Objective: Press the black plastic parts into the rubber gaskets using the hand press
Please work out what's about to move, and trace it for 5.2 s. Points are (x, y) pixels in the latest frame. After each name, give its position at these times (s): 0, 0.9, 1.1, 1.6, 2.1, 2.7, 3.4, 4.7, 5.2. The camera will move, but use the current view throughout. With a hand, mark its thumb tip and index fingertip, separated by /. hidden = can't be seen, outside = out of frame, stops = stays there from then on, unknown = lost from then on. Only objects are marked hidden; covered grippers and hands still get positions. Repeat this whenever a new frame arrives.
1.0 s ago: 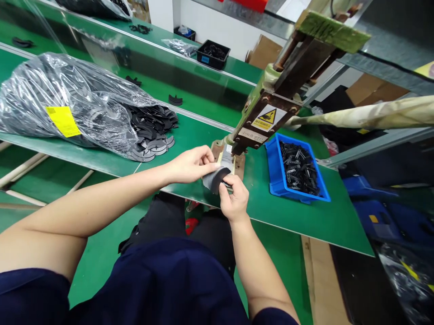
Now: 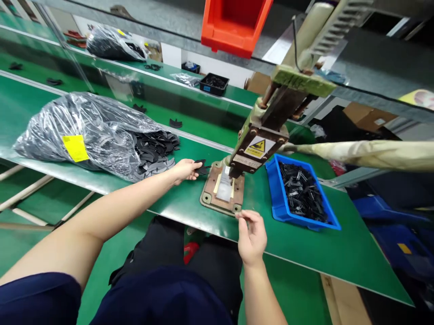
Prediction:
tape-wrapped press lever: (366, 153) (366, 153) (366, 153) (366, 153) (366, 153) (366, 153) (366, 153) (366, 153) (388, 176)
curved gasket and clip assembly: (201, 170) (202, 135) stops
black plastic clip: hidden hidden hidden hidden (299, 196) (221, 215) (214, 219) (224, 180) (226, 182)
left hand: (206, 163)/(198, 167) (207, 154)/(207, 153) (206, 156)/(206, 157) (206, 164)/(204, 165) (204, 173)/(202, 172) (215, 222)/(220, 212) (213, 224)/(215, 217) (218, 180)/(221, 181) (220, 182)/(223, 182)
right hand: (240, 221)/(241, 213) (298, 201)/(303, 196) (292, 201)/(297, 193) (291, 201)/(293, 192) (296, 197)/(302, 193) (223, 222)/(228, 203) (217, 225)/(217, 218) (281, 193)/(278, 183) unknown

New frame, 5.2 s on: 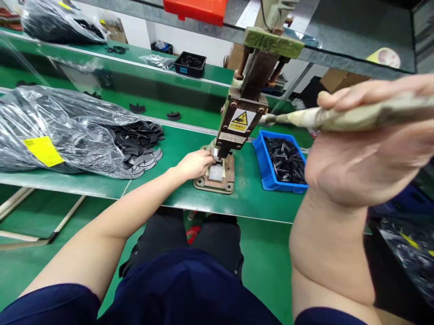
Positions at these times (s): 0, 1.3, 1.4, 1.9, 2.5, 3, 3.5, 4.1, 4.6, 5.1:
tape-wrapped press lever: (353, 117) (269, 156) (268, 155) (269, 160) (271, 160) (273, 159) (274, 157) (273, 155) (268, 153) (268, 155)
curved rubber gasket: hidden (138, 166) (143, 163) (180, 153) (213, 162) stops
curved rubber gasket: hidden hidden hidden hidden hidden hidden hidden hidden (148, 162) (171, 159)
left hand: (212, 164)/(215, 164) (138, 172)/(134, 167) (144, 169)/(141, 166) (188, 153)/(177, 155) (220, 156)/(210, 158) (222, 159)/(212, 161) (222, 161)/(214, 159) (218, 155)/(215, 159) (151, 165)/(151, 159) (173, 166)/(167, 164)
right hand: outside/(385, 92) (263, 197)/(271, 199) (263, 197)/(271, 199) (263, 195)/(268, 202) (267, 197)/(267, 203) (268, 199)/(266, 202) (266, 198)/(265, 203) (263, 198)/(264, 202) (263, 199)/(273, 201) (262, 196)/(266, 202)

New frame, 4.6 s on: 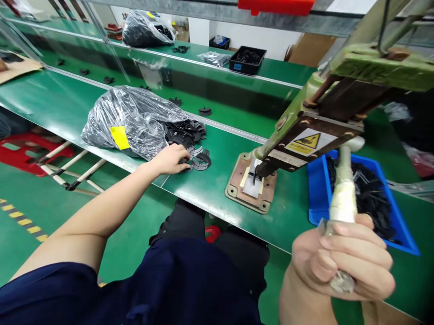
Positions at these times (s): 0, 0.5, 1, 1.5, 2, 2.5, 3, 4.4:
tape-wrapped press lever: (344, 199) (345, 204) (341, 205) (341, 204) (341, 202) (341, 201) outside outside
black plastic clip: (256, 177) (256, 177) (256, 177) (256, 177) (256, 177) (256, 177) (250, 176) (248, 201)
curved rubber gasket: (254, 178) (254, 178) (254, 178) (254, 178) (254, 178) (254, 178) (249, 177) (248, 198)
curved rubber gasket: (188, 162) (209, 164) (242, 165) (248, 168) (248, 170) (247, 169) (239, 172) (245, 201)
left hand: (190, 165)/(191, 159) (209, 170)/(204, 167) (246, 169)/(238, 164) (254, 174)/(246, 171) (254, 176)/(244, 171) (253, 177)/(249, 175) (251, 172)/(239, 173) (246, 200)/(232, 200)
right hand: (321, 261)/(332, 260) (321, 256)/(322, 259) (323, 254)/(324, 261) (323, 256)/(325, 262) (324, 255)/(323, 257) (318, 254)/(326, 262) (402, 202)/outside (244, 208)/(242, 205)

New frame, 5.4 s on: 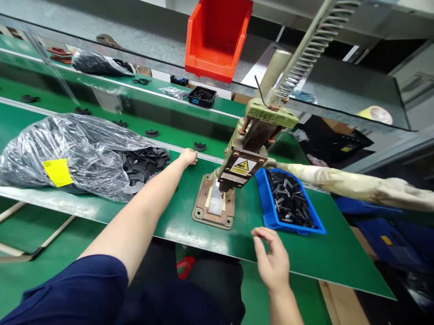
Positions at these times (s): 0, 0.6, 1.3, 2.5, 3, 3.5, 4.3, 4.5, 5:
tape-wrapped press lever: (353, 183) (353, 183) (353, 183) (353, 183) (336, 206) (268, 203) stops
black plastic clip: hidden hidden (289, 200) (209, 193) (217, 194) stops
curved rubber gasket: (169, 181) (169, 181) (169, 181) (169, 181) (169, 181) (169, 181) (187, 177) (201, 188) (212, 197)
right hand: (256, 239)/(256, 231) (280, 206)/(285, 202) (289, 203)/(291, 197) (276, 213)/(280, 202) (361, 219)/(322, 199) (257, 246)/(257, 251) (258, 246)/(255, 249) stops

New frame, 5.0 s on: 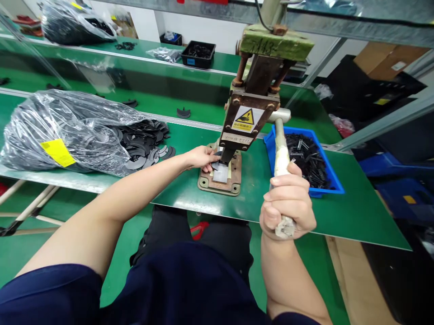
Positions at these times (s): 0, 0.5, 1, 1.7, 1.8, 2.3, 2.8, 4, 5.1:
tape-wrapped press lever: (281, 161) (282, 159) (279, 158) (279, 158) (278, 159) (279, 159) (278, 159) (360, 94) (392, 101)
black plastic clip: (222, 163) (222, 163) (222, 163) (222, 163) (222, 163) (222, 163) (222, 163) (220, 161) (220, 188)
curved rubber gasket: (217, 163) (218, 162) (214, 164) (214, 164) (214, 164) (214, 164) (214, 164) (215, 162) (211, 185)
curved rubber gasket: hidden hidden (155, 169) (159, 159) (163, 160) (198, 159) (212, 155) (212, 159) (212, 185)
left hand: (225, 159)/(214, 160) (227, 162)/(219, 162) (162, 173)/(159, 168) (166, 162)/(160, 156) (169, 162)/(167, 159) (201, 163)/(195, 167) (218, 159)/(212, 161) (219, 158)/(208, 163) (212, 177)/(203, 175)
right hand: (270, 207)/(264, 209) (269, 207)/(266, 209) (267, 205)/(270, 207) (267, 206)/(270, 208) (268, 207)/(271, 209) (268, 206)/(269, 209) (269, 207)/(270, 209) (358, 138)/outside (218, 190)/(216, 187)

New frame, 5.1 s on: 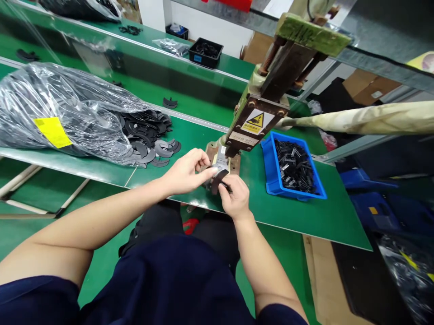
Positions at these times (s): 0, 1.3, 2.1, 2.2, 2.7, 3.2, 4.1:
black plastic clip: (224, 183) (206, 107) stops
curved rubber gasket: (219, 179) (206, 110) stops
curved rubber gasket: (216, 180) (206, 109) stops
black plastic clip: hidden hidden hidden hidden (292, 175) (303, 176) (223, 192)
left hand: (218, 172)/(209, 170) (212, 121)/(209, 123) (188, 176)/(186, 175) (188, 176)/(186, 175) (188, 177)/(186, 175) (188, 177)/(186, 176) (214, 201)/(222, 187)
right hand: (220, 186)/(219, 182) (264, 201)/(262, 195) (288, 172)/(286, 164) (288, 173)/(287, 166) (289, 175)/(292, 174) (302, 178)/(304, 177) (230, 196)/(228, 197)

